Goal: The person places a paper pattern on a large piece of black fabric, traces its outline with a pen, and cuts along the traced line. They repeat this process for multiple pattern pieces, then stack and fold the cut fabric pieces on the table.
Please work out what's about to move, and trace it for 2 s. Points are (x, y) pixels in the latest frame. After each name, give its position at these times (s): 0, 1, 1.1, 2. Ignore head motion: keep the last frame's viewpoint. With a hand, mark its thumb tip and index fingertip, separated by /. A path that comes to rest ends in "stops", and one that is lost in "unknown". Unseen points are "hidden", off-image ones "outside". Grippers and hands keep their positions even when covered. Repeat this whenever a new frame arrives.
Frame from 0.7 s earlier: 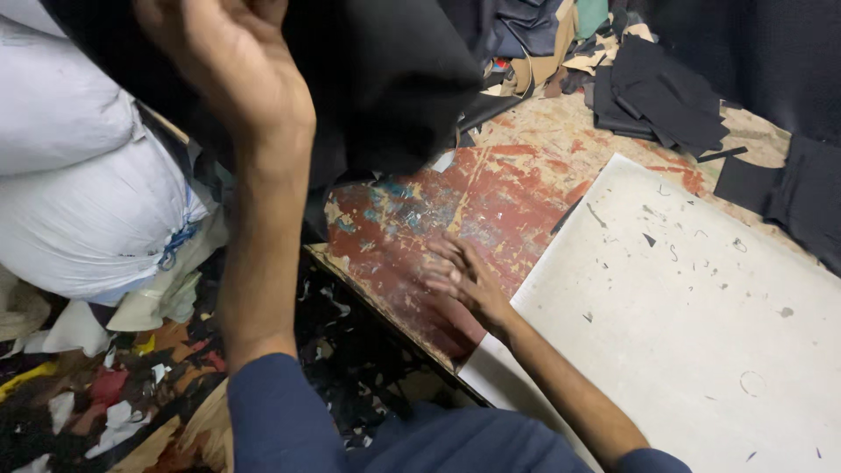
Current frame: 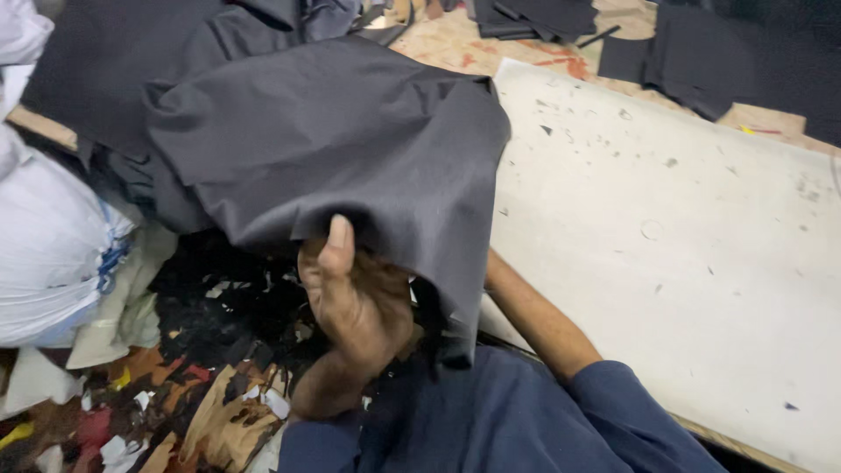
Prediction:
large black fabric sheet: (335, 151) (390, 206) (345, 197) (460, 249)
left hand: (335, 246)/(354, 235) (335, 193)/(360, 175) (320, 187)/(348, 169) (451, 451)/outside
right hand: (430, 181)/(403, 162) (395, 239)/(367, 234) (478, 194)/(459, 184) (731, 378)/(756, 363)

